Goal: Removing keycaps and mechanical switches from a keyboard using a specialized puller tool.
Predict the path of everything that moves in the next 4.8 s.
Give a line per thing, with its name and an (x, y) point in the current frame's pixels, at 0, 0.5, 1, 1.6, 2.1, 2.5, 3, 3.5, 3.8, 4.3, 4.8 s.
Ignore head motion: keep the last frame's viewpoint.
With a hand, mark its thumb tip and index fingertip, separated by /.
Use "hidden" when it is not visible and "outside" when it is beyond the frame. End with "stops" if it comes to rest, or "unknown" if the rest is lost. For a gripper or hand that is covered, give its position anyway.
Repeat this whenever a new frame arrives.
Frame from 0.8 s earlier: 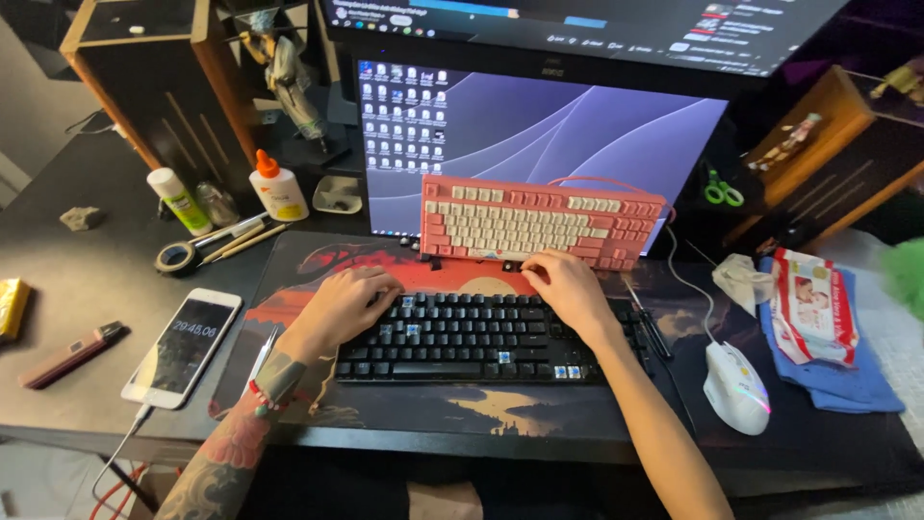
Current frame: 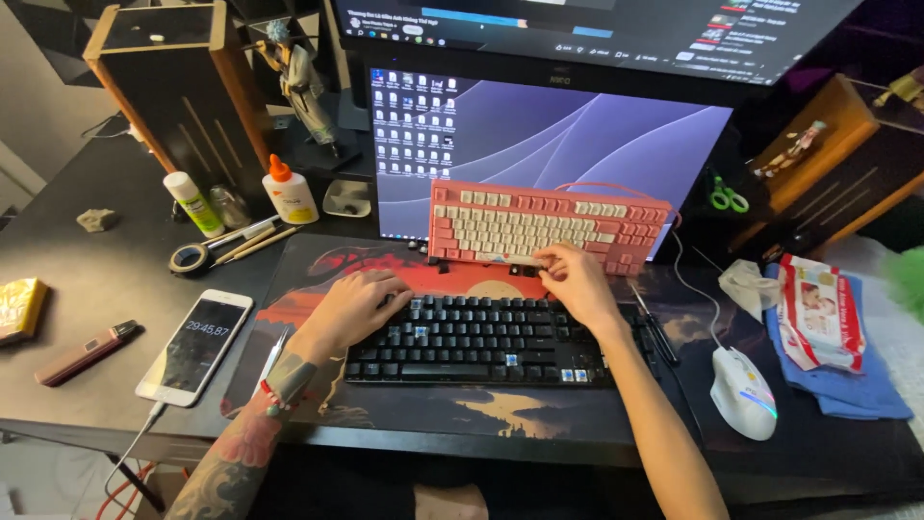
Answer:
black keycap: (543, 266) (581, 230) (586, 234) (589, 234) (593, 235) (594, 234) (595, 235) (608, 250) (587, 311) (585, 321) (580, 319)
right hand: (540, 276)/(533, 257) (582, 240)/(599, 204) (582, 244)/(597, 209) (584, 244)/(597, 211) (586, 243)/(604, 210) (588, 243)/(609, 209) (585, 245)/(607, 210) (594, 256)/(605, 238) (581, 319)/(586, 303) (591, 321)/(586, 319) (592, 338)/(578, 330)

